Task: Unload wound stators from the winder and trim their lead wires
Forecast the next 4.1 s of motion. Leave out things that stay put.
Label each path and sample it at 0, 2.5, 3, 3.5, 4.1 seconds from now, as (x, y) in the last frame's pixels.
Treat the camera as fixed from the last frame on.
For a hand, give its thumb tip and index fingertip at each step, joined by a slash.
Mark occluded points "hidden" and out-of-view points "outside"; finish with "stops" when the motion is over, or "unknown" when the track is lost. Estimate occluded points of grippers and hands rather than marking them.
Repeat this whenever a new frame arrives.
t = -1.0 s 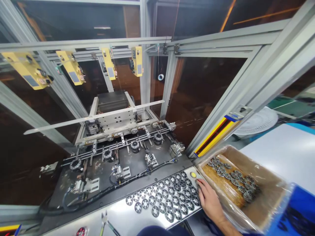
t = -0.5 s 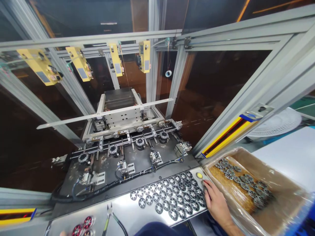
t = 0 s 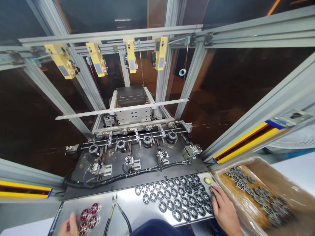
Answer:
right hand: (213, 196)/(208, 187) (113, 154)/(110, 150) (98, 153)/(99, 151) unknown

